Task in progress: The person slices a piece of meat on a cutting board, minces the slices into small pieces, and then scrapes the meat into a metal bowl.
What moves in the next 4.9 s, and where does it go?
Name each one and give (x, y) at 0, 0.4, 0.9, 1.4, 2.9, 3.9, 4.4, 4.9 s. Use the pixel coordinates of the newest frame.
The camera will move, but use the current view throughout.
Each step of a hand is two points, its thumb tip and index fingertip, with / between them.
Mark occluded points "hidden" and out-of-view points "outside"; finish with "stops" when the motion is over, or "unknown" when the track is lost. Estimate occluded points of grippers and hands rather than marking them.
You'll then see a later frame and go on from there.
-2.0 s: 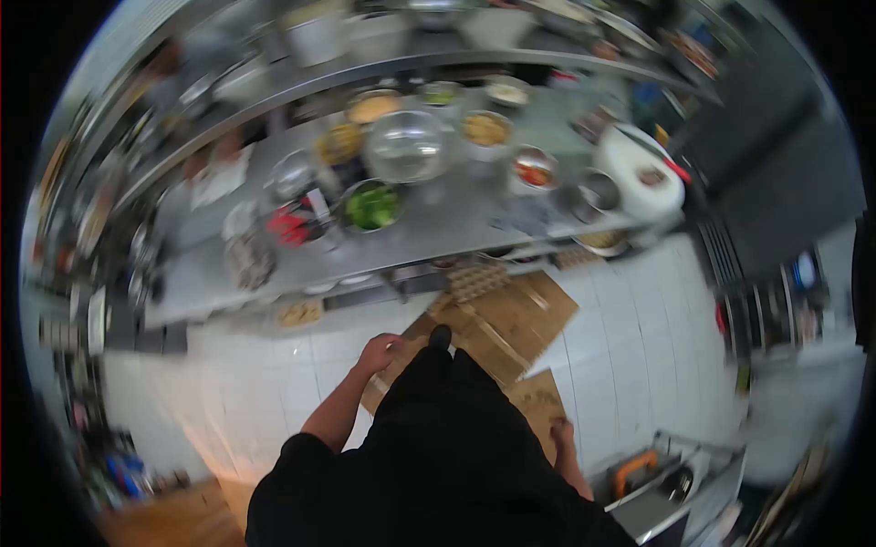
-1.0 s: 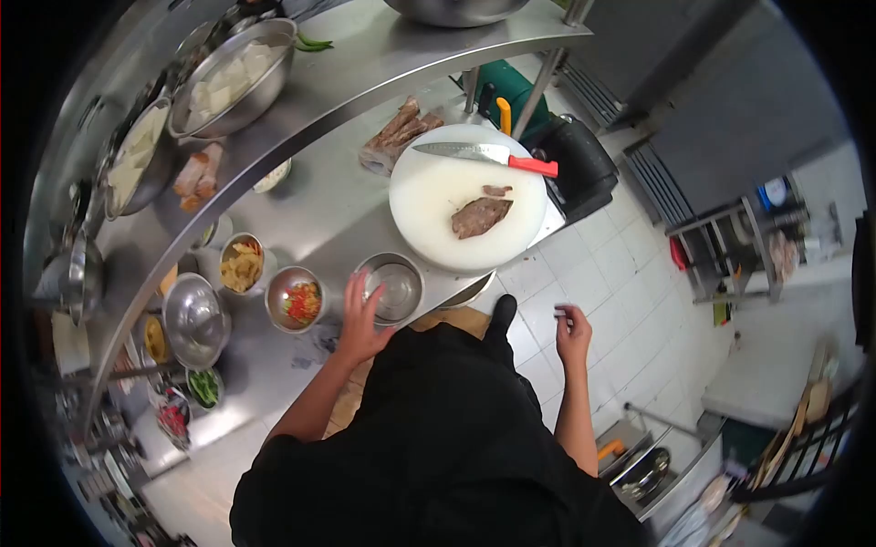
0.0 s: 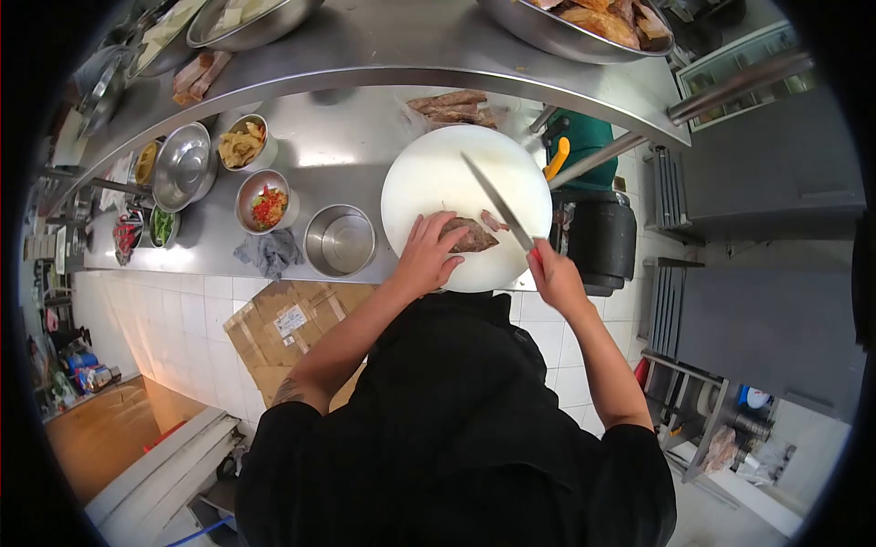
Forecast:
red-handled kitchen knife: (504, 211) (494, 234) (496, 234) (509, 246) (487, 232) (515, 252) (489, 232) (490, 232)
left hand: (459, 257)/(466, 229) (455, 255)/(450, 219) (404, 253)/(369, 222) (476, 254)/(483, 241) (474, 252)/(480, 241) (467, 251)/(477, 237) stops
right hand: (530, 256)/(533, 243) (534, 273)/(532, 258) (532, 273)/(537, 266) (542, 284)/(551, 281) (514, 265)/(520, 258) (554, 294)/(567, 291) (520, 268)/(534, 265) (521, 267)/(534, 263)

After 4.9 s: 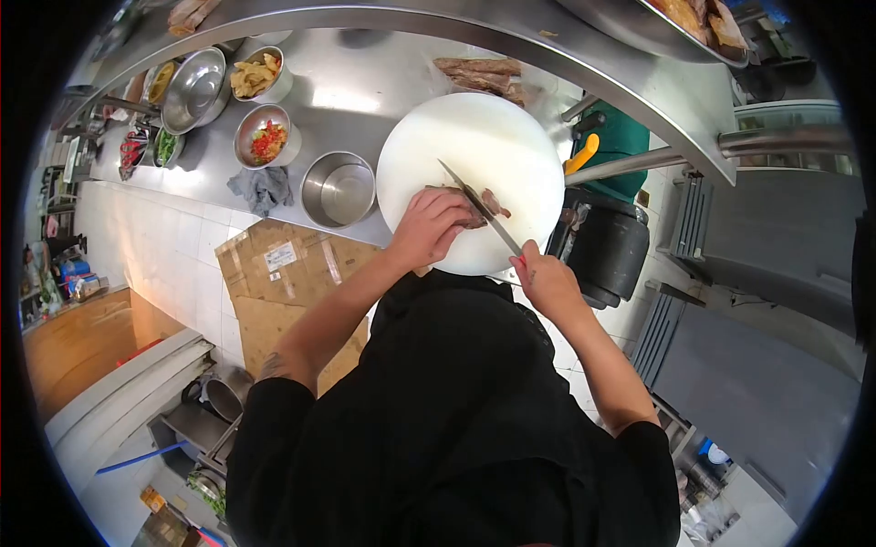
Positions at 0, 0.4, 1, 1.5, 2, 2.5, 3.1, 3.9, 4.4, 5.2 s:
red-handled kitchen knife: (487, 215) (497, 234) (488, 228) (488, 223) (473, 211) (479, 219) (489, 224) (488, 234) (481, 218) (482, 222)
left hand: (457, 230)/(467, 219) (459, 228)/(467, 215) (458, 230)/(465, 218) (456, 229)/(465, 218) (454, 228)/(462, 218) (455, 230)/(462, 219) (453, 229)/(459, 216) (452, 226)/(458, 214) (451, 228)/(459, 217) (450, 227)/(450, 207)
right hand: (511, 260)/(527, 260) (526, 288)/(543, 286) (513, 279)/(526, 275) (514, 273)/(528, 270) (496, 253)/(509, 249) (501, 264)/(515, 261) (514, 277)/(530, 275) (515, 284)/(528, 280) (501, 265)/(516, 262) (507, 272)/(517, 263)

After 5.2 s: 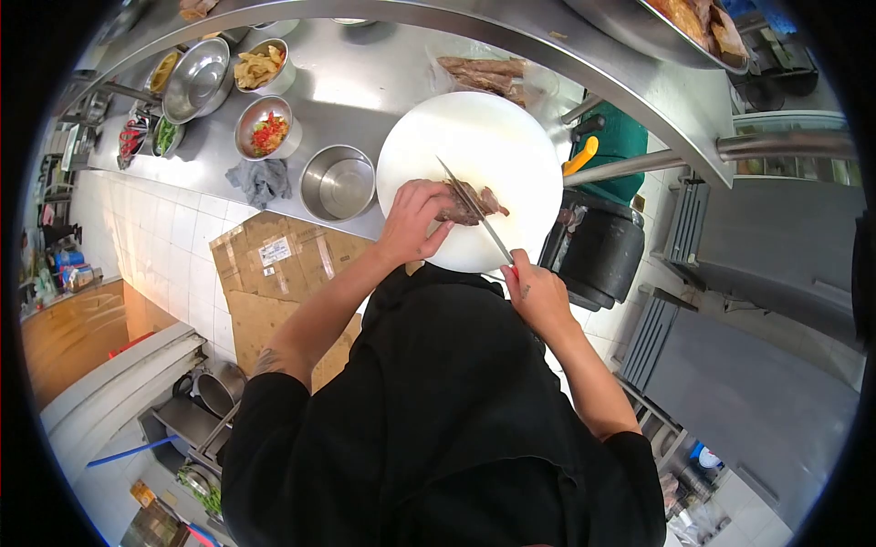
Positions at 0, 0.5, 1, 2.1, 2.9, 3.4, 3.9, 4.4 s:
right hand: (505, 270)/(515, 260) (514, 286)/(528, 283) (505, 277)/(518, 274) (504, 276)/(517, 274) (494, 269)/(507, 264) (495, 265)/(509, 262) (498, 269)/(510, 263) (484, 264)/(497, 259)

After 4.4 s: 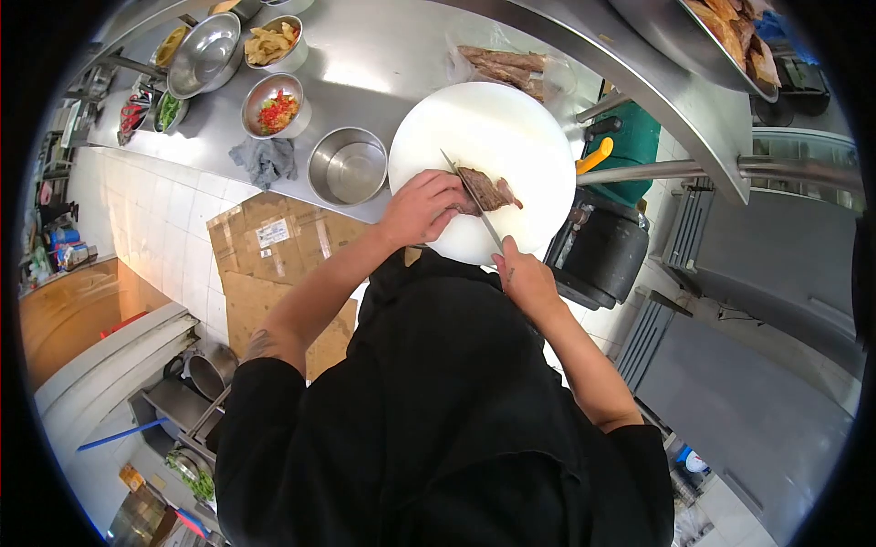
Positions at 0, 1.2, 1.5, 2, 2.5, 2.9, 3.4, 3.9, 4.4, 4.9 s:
red-handled kitchen knife: (482, 213) (484, 217) (488, 225) (486, 213) (490, 231) (484, 225) (478, 207) (475, 215) (472, 211) (483, 227)
right hand: (494, 257)/(507, 253) (505, 262)/(516, 257) (504, 270)/(516, 263) (501, 263)/(512, 257) (513, 281)/(525, 277) (501, 268)/(513, 264) (497, 256)/(511, 253) (497, 259)/(509, 255) (487, 253)/(501, 249) (504, 275)/(518, 271)

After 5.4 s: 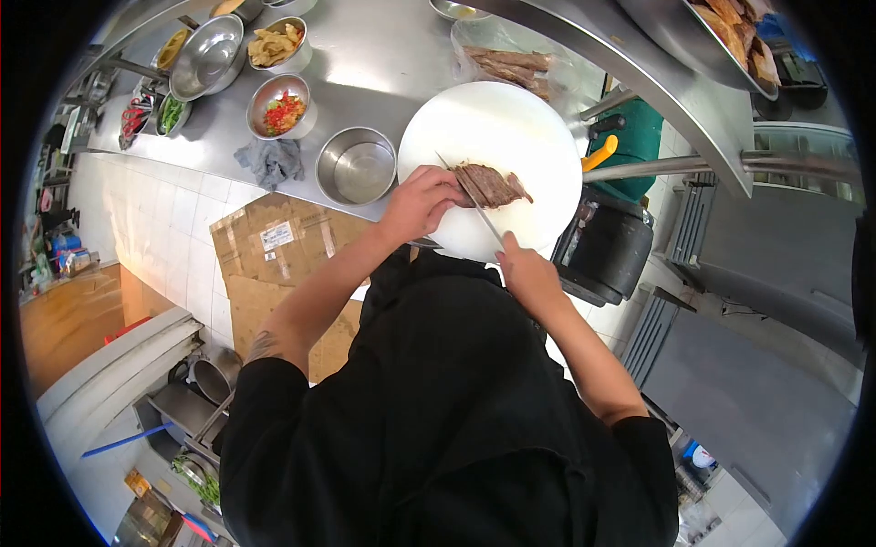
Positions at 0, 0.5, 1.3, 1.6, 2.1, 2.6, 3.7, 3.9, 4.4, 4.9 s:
red-handled kitchen knife: (480, 213) (488, 219) (475, 210) (479, 212) (477, 212) (473, 212) (491, 235) (471, 213) stops
right hand: (497, 256)/(509, 249) (511, 269)/(525, 262) (491, 252)/(503, 246) (499, 253)/(512, 248) (496, 252)/(508, 245) (492, 255)/(504, 247) (520, 285)/(533, 283) (494, 254)/(506, 252) (493, 259)/(505, 254) (495, 262)/(509, 259)

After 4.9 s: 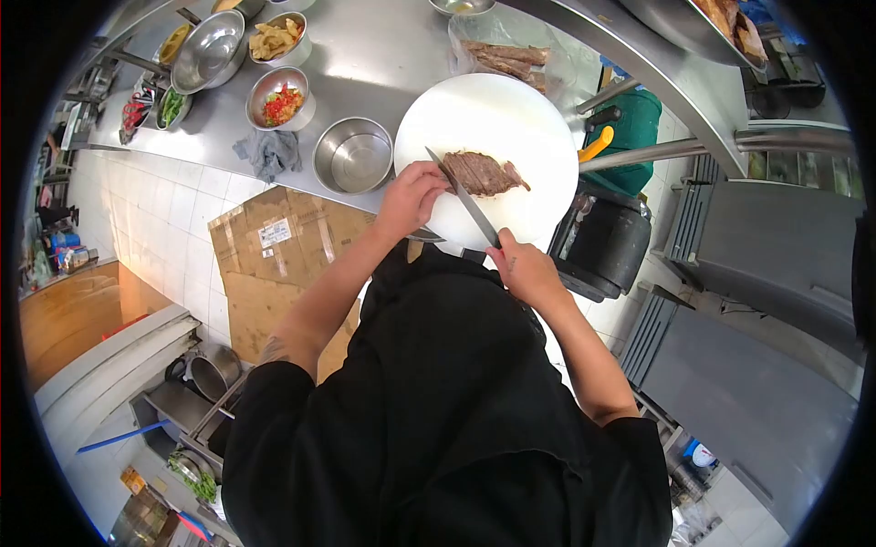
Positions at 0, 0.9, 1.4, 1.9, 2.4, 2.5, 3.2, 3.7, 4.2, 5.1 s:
red-handled kitchen knife: (471, 206) (487, 225) (471, 208) (472, 214) (474, 206) (475, 204) (485, 228) (469, 211) (467, 207) (550, 199)
left hand: (439, 191)/(442, 185) (434, 189)/(441, 184) (436, 188)/(441, 184) (434, 189)/(441, 185) (433, 188)/(439, 186) (432, 189)/(439, 188) (432, 189)/(436, 186) (432, 188)/(436, 187) (434, 187)/(435, 188) (437, 186)/(441, 159)
right hand: (491, 250)/(506, 247) (513, 276)/(526, 272) (496, 257)/(508, 253) (493, 260)/(505, 255) (496, 255)/(511, 251) (497, 256)/(511, 251) (513, 277)/(526, 272) (493, 256)/(507, 249) (486, 254)/(499, 248) (544, 247)/(549, 247)

